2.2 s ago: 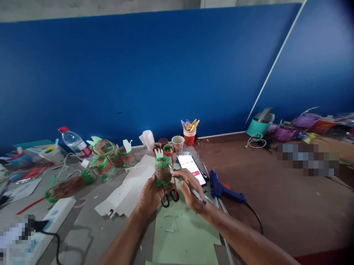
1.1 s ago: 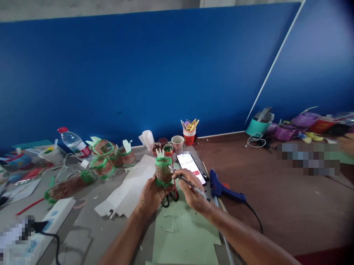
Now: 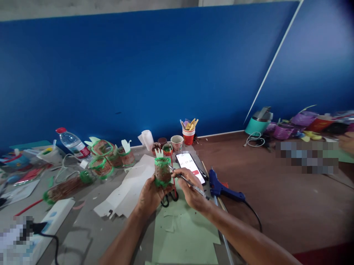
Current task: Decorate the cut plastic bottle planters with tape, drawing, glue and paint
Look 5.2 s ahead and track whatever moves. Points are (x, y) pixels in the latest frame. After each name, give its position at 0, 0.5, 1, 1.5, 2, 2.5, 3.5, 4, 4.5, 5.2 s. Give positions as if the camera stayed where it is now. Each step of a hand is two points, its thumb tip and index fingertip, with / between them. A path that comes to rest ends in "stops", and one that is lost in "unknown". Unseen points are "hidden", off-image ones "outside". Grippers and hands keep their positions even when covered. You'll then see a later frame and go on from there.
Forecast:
pen: (189, 183) (190, 182) (190, 182) (192, 181) (192, 181) (192, 181) (189, 181) (190, 188) (196, 179) (198, 172)
right hand: (180, 179)/(174, 175) (181, 177)/(176, 173) (181, 177)/(176, 173) (182, 176)/(177, 172) (181, 176)/(177, 172) (181, 175)/(177, 172) (181, 175)/(176, 172) (179, 181)/(176, 174) (184, 172)/(181, 171) (185, 170)/(182, 169)

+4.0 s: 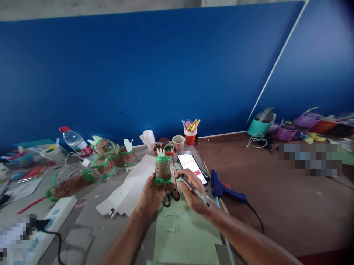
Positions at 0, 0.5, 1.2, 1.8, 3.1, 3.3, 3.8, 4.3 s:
pen: (192, 188) (198, 179) (199, 172) (197, 172) stops
right hand: (181, 181)/(177, 174) (186, 172)/(183, 171) (187, 170)/(184, 168) (184, 169)/(183, 167) stops

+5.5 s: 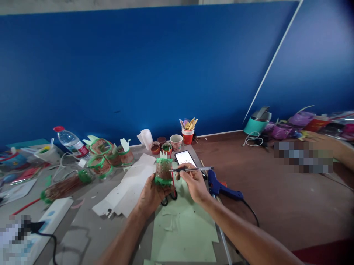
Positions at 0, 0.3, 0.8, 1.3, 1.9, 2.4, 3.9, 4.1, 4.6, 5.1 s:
brown and green bottle planter: (164, 171) (161, 168) (155, 165) (155, 166) (155, 166) (155, 166) (155, 166) (155, 166) (156, 167) (158, 167)
pen: (191, 169) (186, 172) (176, 175) (173, 180) (171, 180) (176, 199) stops
left hand: (156, 173)/(166, 175) (152, 170)/(163, 173) (146, 167)/(157, 169) (147, 170)/(155, 170) (150, 172)/(155, 168) (150, 172)/(153, 168) (149, 169)/(155, 169) (149, 169)/(155, 170) (150, 171)/(156, 169) (161, 177)/(147, 164)
right hand: (179, 171)/(178, 170) (177, 175)/(178, 177) (169, 183)/(170, 177) (169, 189)/(168, 183) (169, 194)/(167, 179) (171, 194)/(169, 176) (172, 183)/(172, 187) (171, 183)/(175, 187) (170, 179)/(180, 187) (168, 184)/(168, 173)

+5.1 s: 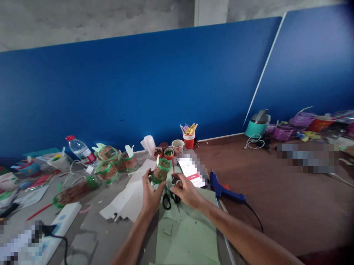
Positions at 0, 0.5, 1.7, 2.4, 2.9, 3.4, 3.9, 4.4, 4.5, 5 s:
brown and green bottle planter: (161, 171) (163, 174) (167, 178) (167, 173) (167, 174) (171, 170) (164, 173) (153, 169) stops
left hand: (164, 181)/(151, 169) (166, 183)/(153, 169) (168, 186)/(158, 170) (166, 182)/(154, 169) (161, 182)/(163, 172) (168, 184)/(166, 171) (168, 183)/(162, 173) (158, 179)/(149, 171) stops
right hand: (171, 188)/(171, 177) (171, 186)/(171, 177) (176, 176)/(179, 164) (176, 179)/(177, 165) (170, 190)/(168, 176) (173, 183)/(176, 171) (174, 185)/(174, 174) (175, 184)/(173, 176) (175, 184)/(173, 176) (174, 185)/(172, 181)

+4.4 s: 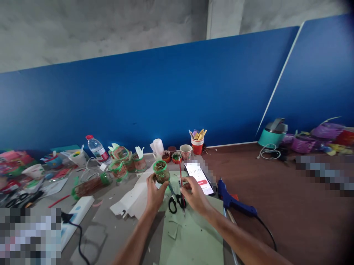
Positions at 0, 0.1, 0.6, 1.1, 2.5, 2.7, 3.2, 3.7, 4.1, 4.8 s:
brown and green bottle planter: (161, 172) (161, 172) (161, 172) (159, 170) (159, 171) (160, 171) (162, 173) (166, 175) (168, 176) (169, 176)
pen: (182, 198) (182, 198) (182, 198) (182, 198) (182, 198) (182, 198) (183, 184) (183, 188) (185, 183) (189, 184)
left hand: (166, 181)/(157, 173) (165, 181)/(156, 173) (165, 181)/(158, 173) (162, 179)/(155, 172) (164, 179)/(155, 170) (164, 178)/(155, 170) (167, 180)/(158, 172) (170, 182)/(161, 173) (172, 184)/(163, 174) (173, 185)/(164, 174)
right hand: (182, 188)/(181, 180) (182, 188)/(180, 180) (181, 189)/(179, 184) (183, 190)/(178, 186) (180, 199)/(179, 194) (183, 199)/(180, 187) (184, 184)/(178, 182) (185, 185)/(181, 181) (185, 181)/(184, 172) (186, 181)/(180, 178)

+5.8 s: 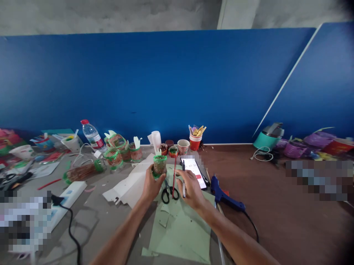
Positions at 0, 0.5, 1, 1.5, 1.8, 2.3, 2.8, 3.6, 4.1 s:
brown and green bottle planter: (160, 166) (160, 167) (162, 171) (162, 172) (162, 172) (161, 171) (153, 165) (155, 167) (158, 169)
pen: (184, 179) (184, 185) (178, 188) stops
light green paper sheet: (183, 227) (183, 227) (183, 227) (185, 230) (184, 226) (186, 229) (183, 239) stops
right hand: (178, 179)/(174, 173) (186, 190)/(180, 187) (186, 196)/(179, 193) (188, 198)/(177, 197) (186, 194)/(171, 189) (184, 194)/(172, 190) (180, 194)/(171, 186) (177, 195)/(170, 188) (179, 193)/(171, 181)

